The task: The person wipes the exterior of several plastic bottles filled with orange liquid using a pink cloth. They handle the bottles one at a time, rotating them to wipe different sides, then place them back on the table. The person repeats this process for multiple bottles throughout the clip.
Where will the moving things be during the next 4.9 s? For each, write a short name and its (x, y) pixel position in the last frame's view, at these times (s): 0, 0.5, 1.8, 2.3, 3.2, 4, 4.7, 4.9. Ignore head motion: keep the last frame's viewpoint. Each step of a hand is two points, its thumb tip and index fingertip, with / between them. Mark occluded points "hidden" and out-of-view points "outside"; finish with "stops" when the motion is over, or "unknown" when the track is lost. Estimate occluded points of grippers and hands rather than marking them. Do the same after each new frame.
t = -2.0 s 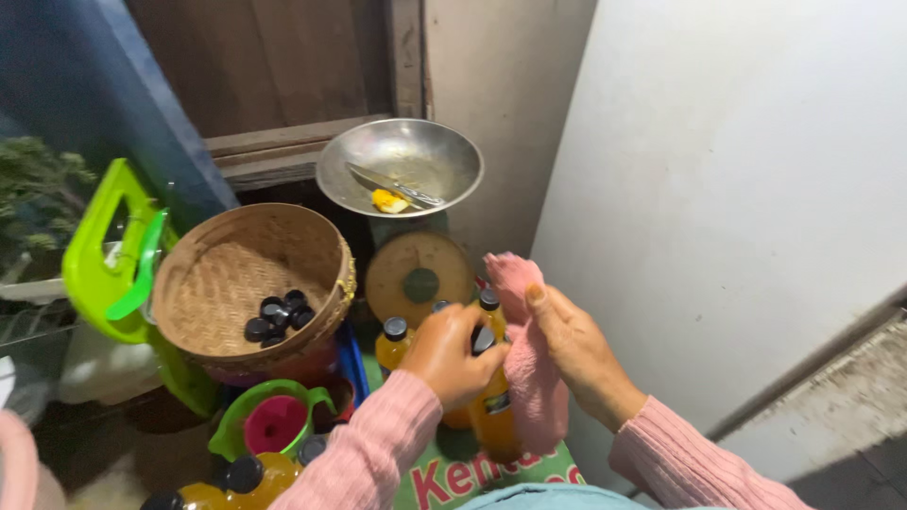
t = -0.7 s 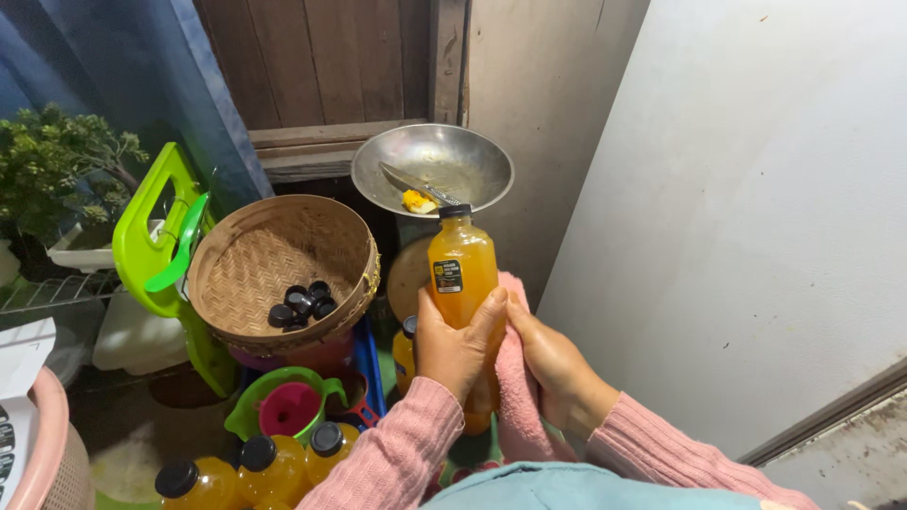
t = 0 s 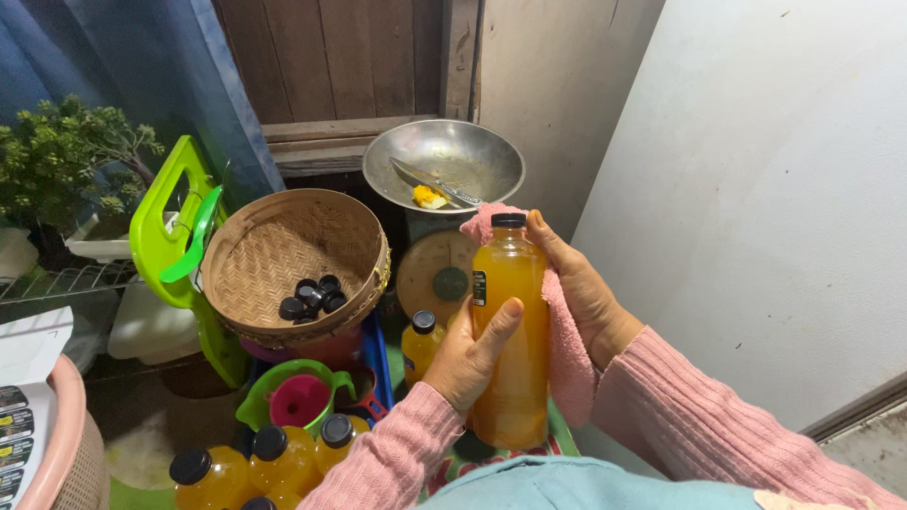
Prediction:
pink cloth: (565, 340) (552, 352) (524, 404) (529, 396) (537, 336) (543, 349) (524, 401) (526, 398)
smooth bottle of orange drink: (510, 333) (504, 323) (464, 282) (460, 288) (486, 330) (487, 336) (459, 274) (466, 266)
left hand: (512, 304)/(514, 281) (516, 297)/(507, 282) (496, 259)/(481, 262) (459, 249)/(471, 256) (500, 282)/(489, 260) (506, 279)/(496, 268) (462, 213)/(451, 200) (498, 234)/(442, 219)
right hand: (533, 208)/(484, 223) (548, 220)/(490, 229) (523, 288)/(500, 293) (519, 283)/(471, 273) (518, 212)/(478, 215) (503, 229)/(463, 226) (475, 312)/(439, 332) (488, 283)/(452, 302)

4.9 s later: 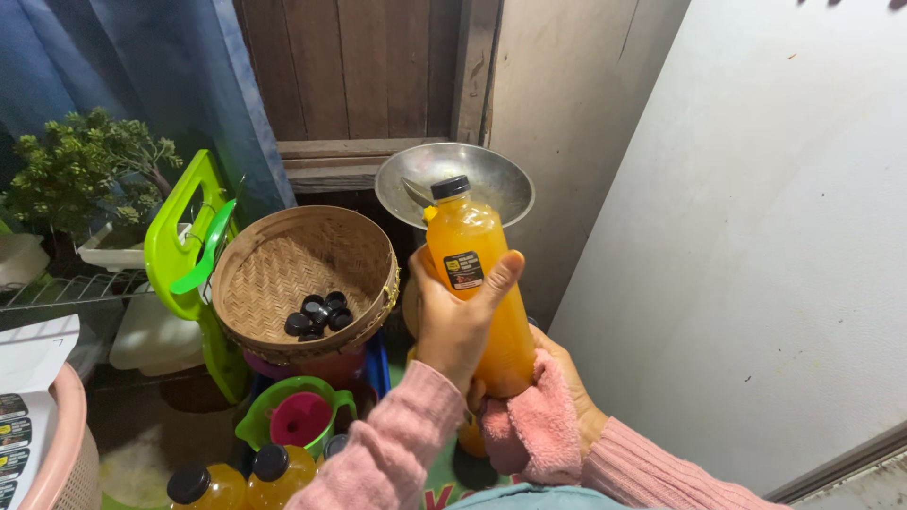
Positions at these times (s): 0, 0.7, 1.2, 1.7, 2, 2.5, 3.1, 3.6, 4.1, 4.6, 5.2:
pink cloth: (539, 425) (539, 427) (523, 376) (537, 363) (552, 377) (540, 402) (537, 428) (532, 433) (532, 433) (525, 434) (518, 426)
smooth bottle of orange drink: (480, 290) (482, 288) (446, 302) (483, 345) (493, 348) (489, 338) (477, 300) (475, 305) (481, 307) (474, 322) (440, 406)
left hand: (514, 261)/(457, 244) (479, 254)/(474, 245) (436, 243)/(441, 235) (489, 284)/(491, 264) (503, 290)/(490, 274) (512, 290)/(489, 267) (503, 262)/(463, 236) (511, 280)/(458, 247) (517, 282)/(465, 246) (515, 297)/(468, 246) (483, 400)/(436, 345)
right hand: (502, 308)/(465, 326) (509, 337)/(500, 350) (512, 279)/(471, 285) (525, 234)/(480, 237) (541, 229)/(479, 232) (510, 269)/(463, 274) (487, 343)/(456, 363) (504, 345)/(477, 367) (486, 344)/(465, 373) (486, 347)/(474, 358) (497, 346)/(482, 350)

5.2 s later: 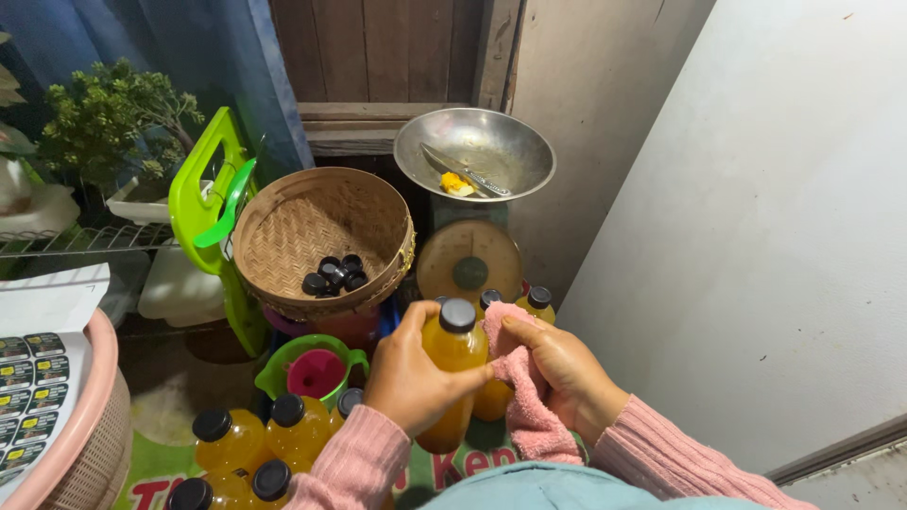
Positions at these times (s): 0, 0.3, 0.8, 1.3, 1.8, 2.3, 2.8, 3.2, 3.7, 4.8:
pink cloth: (527, 397) (524, 398) (524, 397) (522, 396) (522, 400) (561, 390) (569, 387) (554, 378) (554, 379) (542, 416)
smooth bottle of orange drink: (451, 371) (449, 404) (432, 425) (431, 437) (428, 447) hidden hidden hidden (436, 452) (436, 452)
ribbed bottle of orange drink: (492, 394) (492, 394) (492, 394) (492, 394) (492, 394) (492, 394) (507, 385) (490, 383) (545, 326) (555, 294)
left hand: (493, 369)/(449, 314) (479, 419)/(436, 347) (451, 440)/(416, 377) (450, 454)/(417, 391) (445, 445)/(420, 398) (526, 372)/(510, 345) (507, 367)/(502, 337) (499, 361)/(481, 344) (557, 276)/(537, 272) (601, 299)/(524, 226)
right hand: (510, 318)/(494, 322) (505, 326)/(486, 327) (501, 332)/(484, 328) (498, 333)/(482, 332) (500, 330)/(482, 329) (568, 313)/(552, 312) (585, 318)/(571, 318) (570, 314)/(555, 311) (579, 267)/(539, 258) (537, 324)/(512, 330)

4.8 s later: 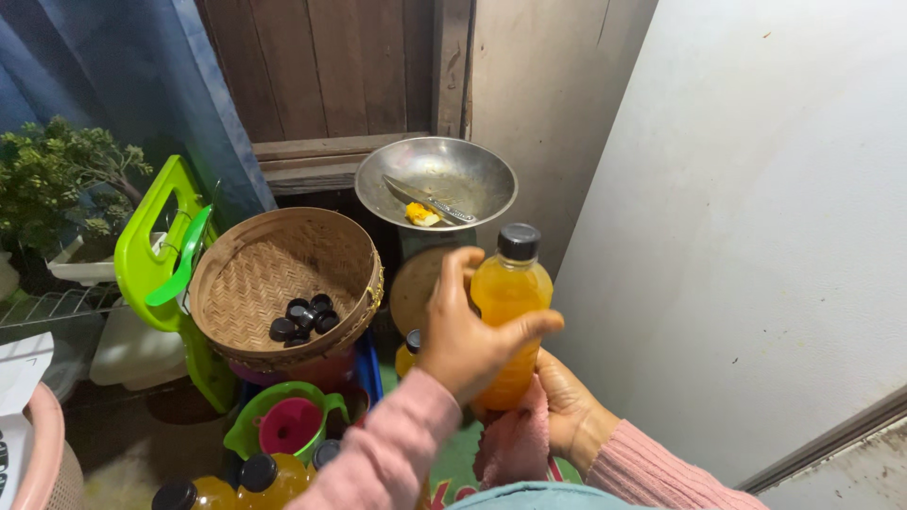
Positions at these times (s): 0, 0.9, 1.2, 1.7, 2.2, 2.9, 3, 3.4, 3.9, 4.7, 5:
pink cloth: (519, 436) (508, 388) (491, 383) (535, 399) (521, 403) (503, 396) (506, 396) (523, 402) (521, 398) (508, 424) (513, 425)
ribbed bottle of orange drink: (509, 319) (457, 353) (459, 359) (476, 362) (469, 363) (463, 363) (464, 364) (472, 377) (469, 375) (429, 303) (434, 311)
left hand: (559, 317)/(480, 250) (459, 313)/(466, 316) (447, 316)/(465, 310) (463, 318)/(483, 320) (455, 314)/(480, 315) (466, 317)/(479, 315) (469, 316)/(484, 314) (463, 320)/(473, 332) (486, 323)/(490, 307) (445, 260)/(430, 250) (467, 278)/(440, 265)
right hand: (506, 344)/(483, 351) (504, 284)/(490, 269) (472, 313)/(471, 275) (513, 281)/(479, 301) (511, 284)/(480, 297) (490, 301)/(485, 276) (499, 292)/(484, 276) (511, 291)/(477, 302) (516, 279)/(481, 286) (464, 335)/(435, 361) (476, 339)/(446, 361)

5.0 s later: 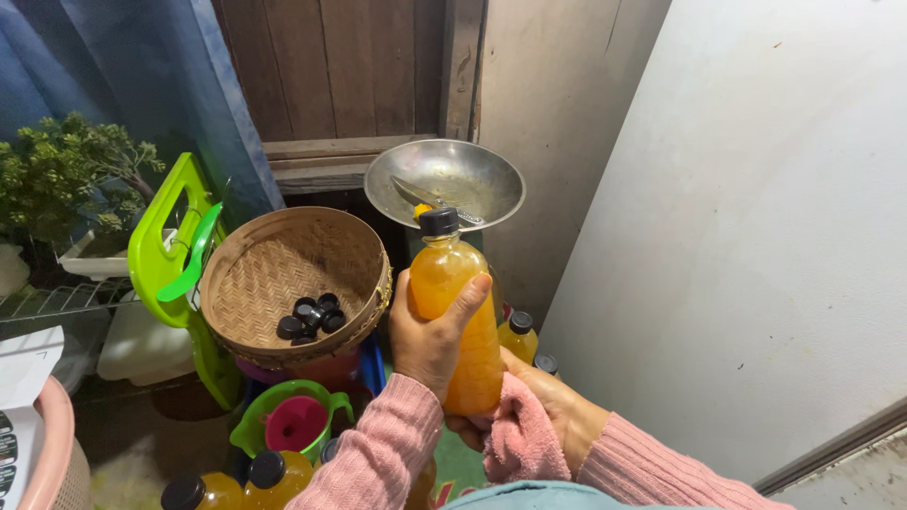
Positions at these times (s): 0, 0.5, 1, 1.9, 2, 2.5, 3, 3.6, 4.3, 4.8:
pink cloth: (522, 432) (515, 403) (532, 402) (546, 401) (547, 401) (561, 401) (555, 394) (519, 409) (502, 433) (534, 404)
ribbed bottle of orange drink: (456, 315) (457, 347) (484, 369) (507, 354) (505, 354) (504, 375) (496, 375) (455, 319) (449, 298) (431, 333)
left hand: (481, 284)/(454, 270) (481, 305)/(456, 296) (508, 328)/(487, 310) (546, 373)/(483, 328) (545, 370)/(500, 327) (494, 330)/(528, 343) (511, 326)/(514, 309) (467, 269)/(451, 267) (475, 268)/(435, 258) (439, 287)/(414, 283)
right hand: (486, 345)/(456, 366) (509, 312)/(481, 324) (523, 268)/(486, 262) (516, 261)/(506, 276) (517, 261)/(506, 272) (516, 260)/(494, 286) (506, 263)/(489, 280) (505, 293)/(474, 285) (492, 324)/(438, 349) (529, 306)/(509, 336)

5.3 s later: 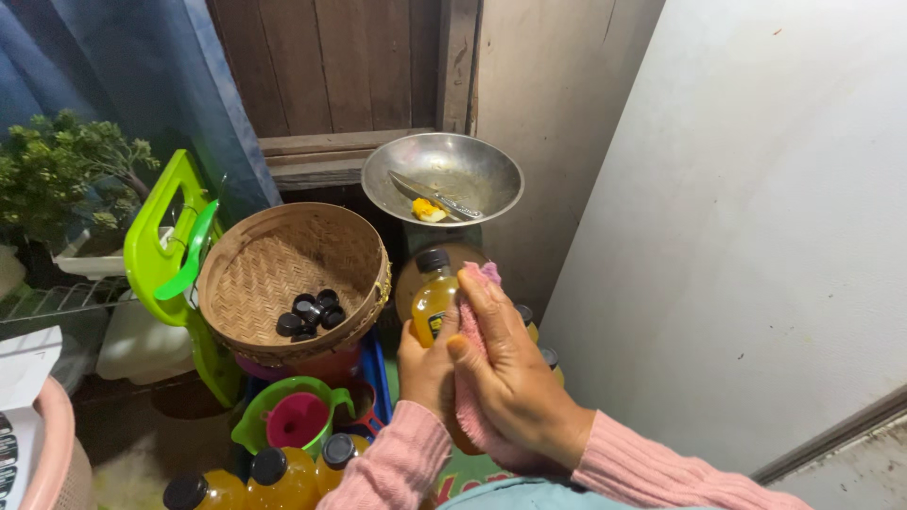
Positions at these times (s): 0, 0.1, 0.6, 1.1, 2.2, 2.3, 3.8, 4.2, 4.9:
pink cloth: (475, 375) (476, 376) (542, 333) (506, 372) (480, 300) (479, 304) (483, 298) (519, 332) (503, 318)
ribbed bottle of orange drink: (446, 340) (445, 338) (474, 358) (462, 350) (461, 352) (469, 354) (459, 353) (474, 354) (468, 347)
left hand: (449, 298)/(449, 297) (451, 300)/(453, 297) (466, 300)/(477, 300) (462, 298)/(474, 299) (442, 289)/(459, 287) (445, 291)/(464, 287) (448, 299)/(449, 297) (461, 308)/(477, 298) (466, 296)/(465, 295)
right hand: (454, 338)/(460, 272) (466, 328)/(466, 272) (548, 240)/(536, 242) (504, 286)/(506, 256) (493, 275)/(491, 254) (481, 289)/(483, 245) (468, 297)/(464, 274) (515, 259)/(470, 279) (505, 278)/(488, 276)

